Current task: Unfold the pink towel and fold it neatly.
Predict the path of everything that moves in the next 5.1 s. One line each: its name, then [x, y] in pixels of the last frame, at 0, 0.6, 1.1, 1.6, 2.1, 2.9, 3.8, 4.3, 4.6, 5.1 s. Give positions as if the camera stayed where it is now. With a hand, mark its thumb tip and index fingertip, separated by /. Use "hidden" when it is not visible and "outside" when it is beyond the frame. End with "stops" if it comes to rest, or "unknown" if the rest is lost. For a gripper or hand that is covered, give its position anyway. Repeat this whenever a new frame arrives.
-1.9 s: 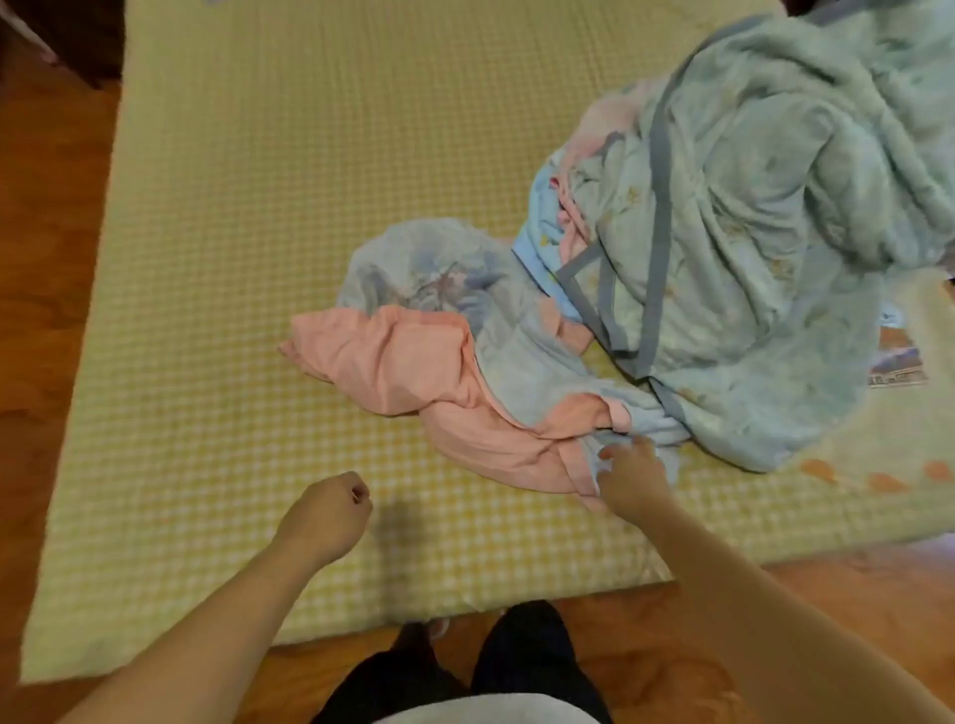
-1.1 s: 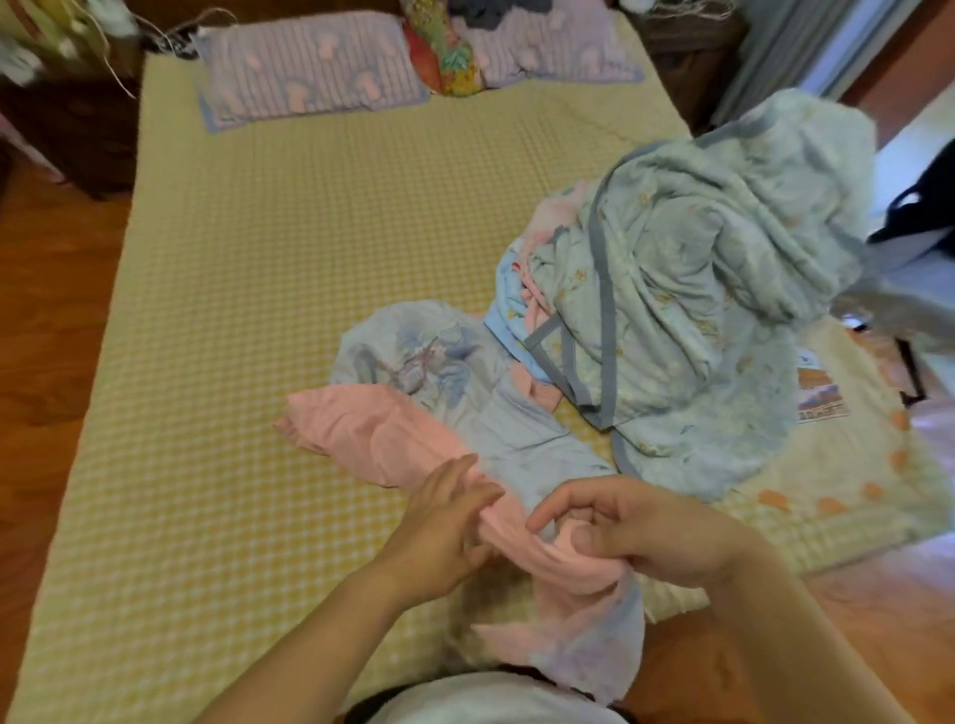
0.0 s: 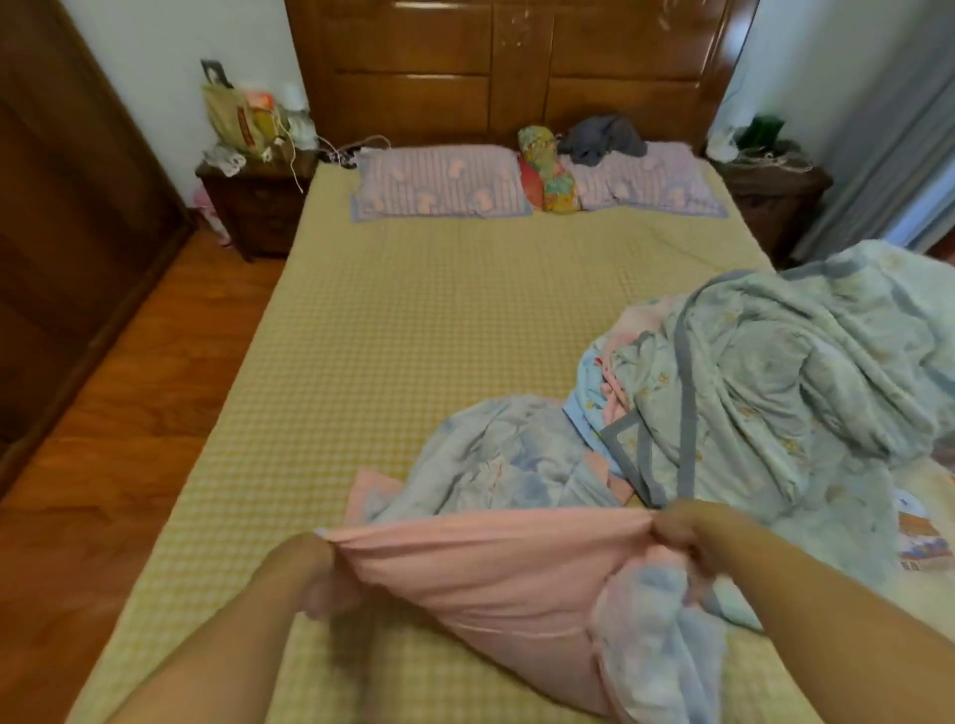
pink and pale blue towel: [515, 545] outside [476, 148] [505, 481] [459, 493] [399, 487] [508, 508] [486, 464] [459, 296] outside

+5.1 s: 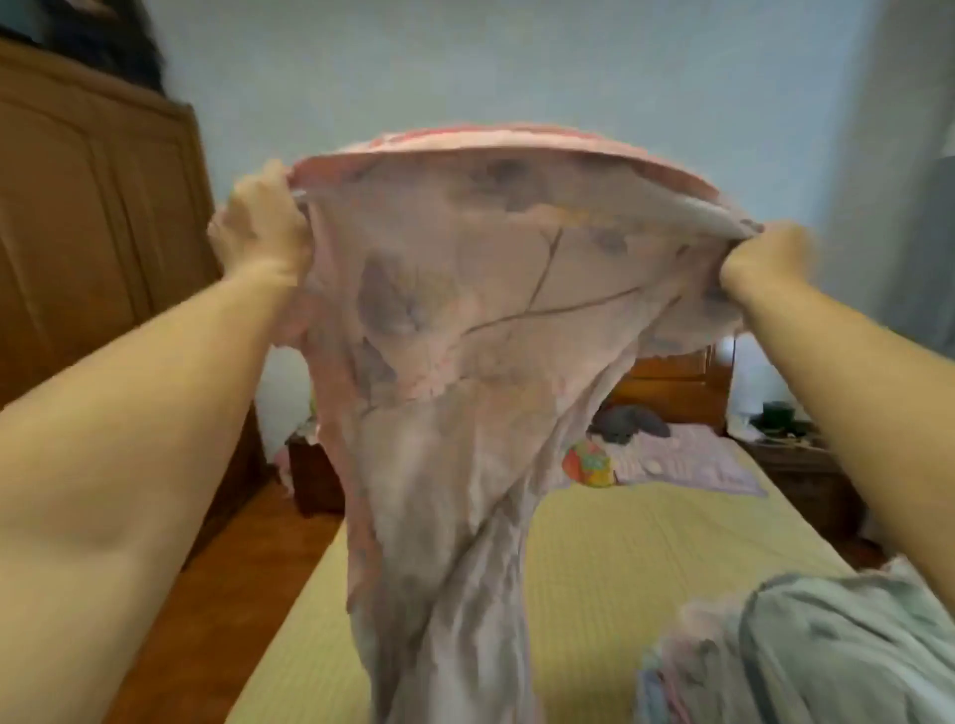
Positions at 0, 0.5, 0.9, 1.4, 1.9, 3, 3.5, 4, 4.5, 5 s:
pink and pale blue towel: [470, 358] [395, 368] [453, 617] outside outside outside outside outside outside outside
left hand: [288, 203]/[289, 201] [137, 288]/[137, 294] [122, 694]/[146, 675] outside outside outside outside outside outside outside
right hand: [727, 261]/[727, 250] [752, 379]/[752, 386] outside outside outside outside outside outside outside outside

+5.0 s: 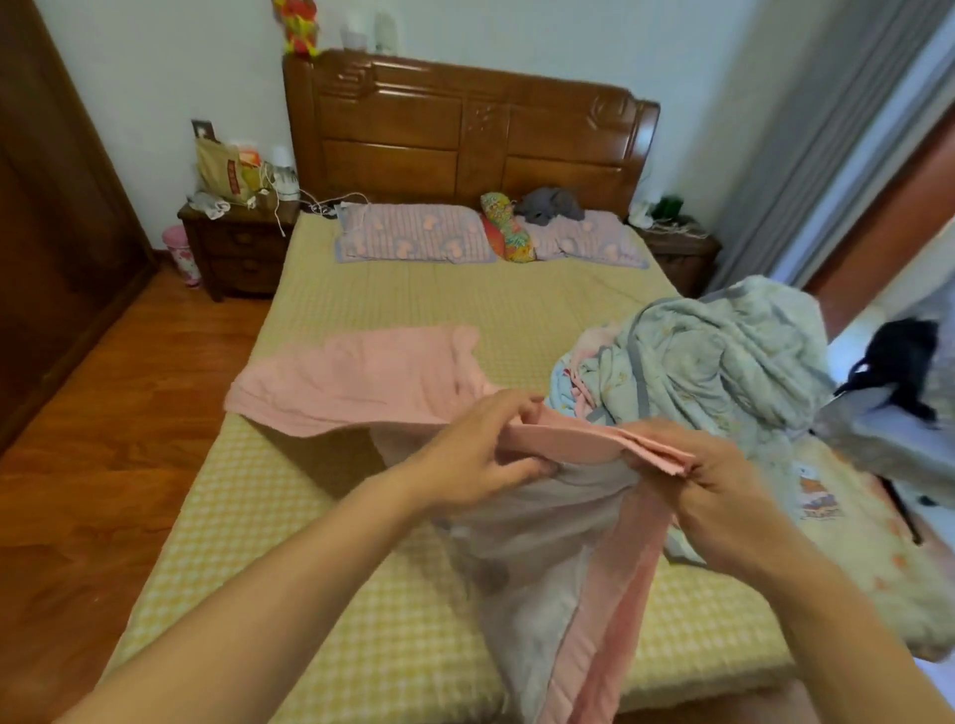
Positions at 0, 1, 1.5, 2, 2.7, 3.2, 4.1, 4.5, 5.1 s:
pink and pale blue towel: [515, 500] [790, 326] [716, 313] [602, 333] [606, 339] [638, 422] [692, 391] [696, 401] [674, 312]
left hand: [551, 465]/[540, 420] [696, 389]/[667, 390] [640, 324]/[600, 347] [493, 278]/[493, 294] [517, 358]/[516, 362] [529, 307]/[524, 332] [656, 361]/[656, 371] [652, 385]/[628, 373] [545, 321]/[547, 313]
right hand: [624, 452]/[588, 433] outside [932, 106]/[908, 119] [769, 212]/[755, 212] [741, 286]/[722, 282] [759, 318]/[750, 322] [760, 278]/[740, 266] [695, 310]/[686, 315] [731, 136]/[761, 149]

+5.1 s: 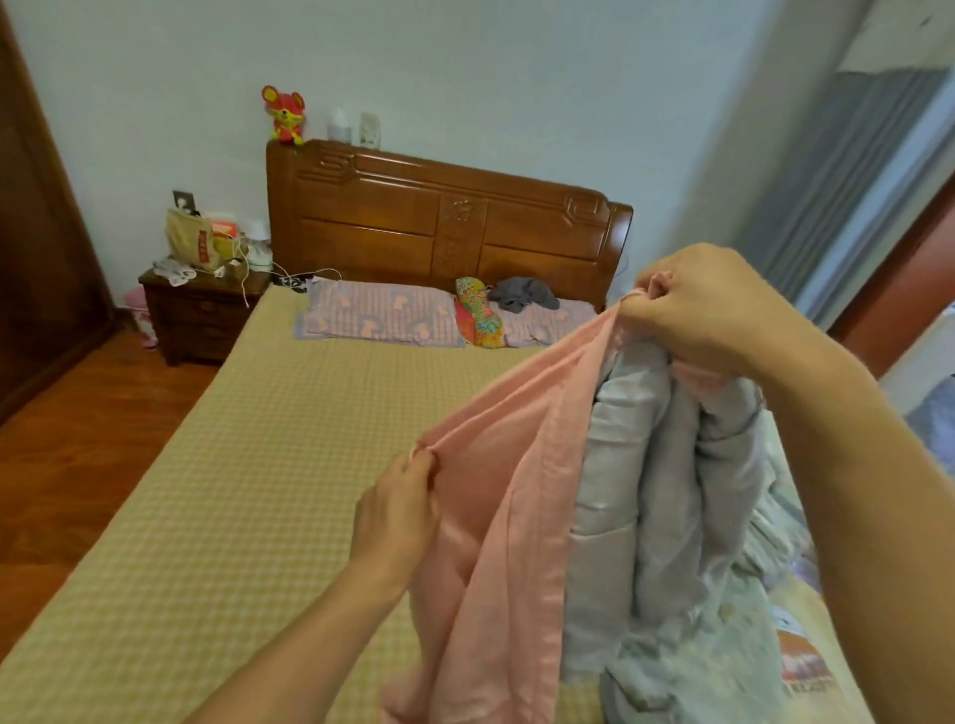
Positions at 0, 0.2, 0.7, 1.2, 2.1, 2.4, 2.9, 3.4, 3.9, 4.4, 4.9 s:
pink and pale blue towel: [575, 508] [615, 521] [573, 505] [604, 475] [572, 465] [504, 475] [417, 523] [388, 683] [413, 525] outside [441, 588]
left hand: [433, 483]/[438, 473] [512, 590]/[494, 574] [497, 469]/[483, 455] [524, 530]/[503, 529] [446, 507]/[443, 527] [337, 394]/[352, 405] [246, 407]/[244, 417] [238, 638]/[246, 634] [242, 395]/[252, 411] [254, 646]/[239, 676] [426, 556]/[419, 576]
right hand: [633, 303]/[667, 326] [616, 308]/[661, 326] [580, 307]/[611, 330] [636, 251]/[638, 273] [666, 235]/[665, 255] [702, 294]/[699, 310] [574, 419]/[597, 439] [572, 658]/[571, 647] [593, 420]/[593, 433] [579, 659]/[584, 677] [466, 582]/[444, 517]

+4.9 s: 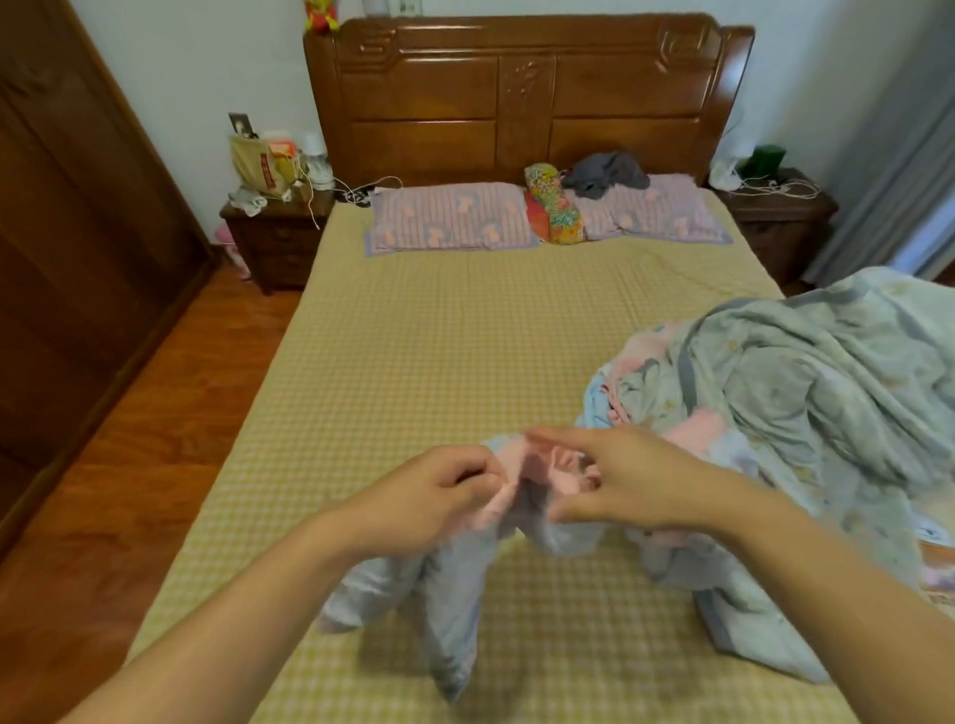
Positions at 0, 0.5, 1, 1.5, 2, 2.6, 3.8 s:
pink and pale blue towel: [515, 515] [580, 525] [603, 454] [555, 481] [578, 472] [579, 404] [455, 532]
left hand: [497, 481]/[491, 502] [481, 560]/[470, 516] [465, 572]/[506, 513] [402, 503]/[420, 504] [479, 598]/[475, 551] [489, 512]/[483, 460] [229, 458]/[251, 453]
right hand: [542, 511]/[514, 440] [614, 356]/[639, 379] [614, 310]/[638, 332] [575, 345]/[594, 366] [608, 313]/[626, 333] [606, 258]/[624, 287] [620, 504]/[648, 498]

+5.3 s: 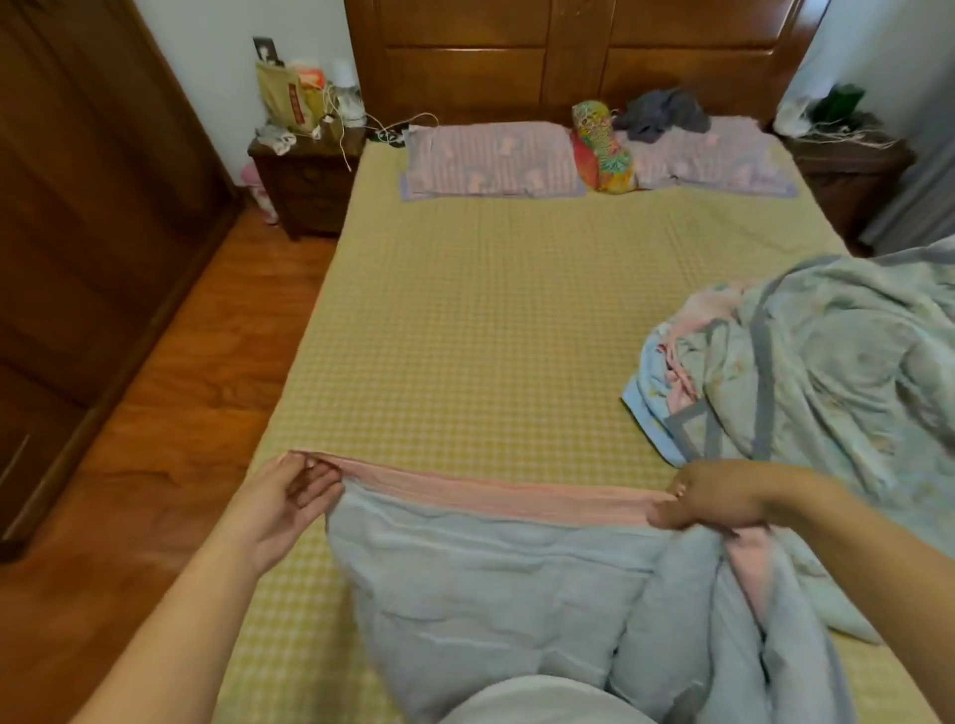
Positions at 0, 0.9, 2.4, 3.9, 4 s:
pink and pale blue towel: [575, 590] [505, 465] [431, 523] [441, 511] [436, 509]
left hand: [306, 459]/[316, 466] [296, 575]/[314, 556] [358, 614]/[382, 585] [408, 573]/[400, 522] [402, 576]/[396, 516]
right hand: [641, 516]/[695, 514] [635, 557]/[619, 518] [511, 496]/[516, 477] [429, 607]/[405, 558] [418, 622]/[406, 561]

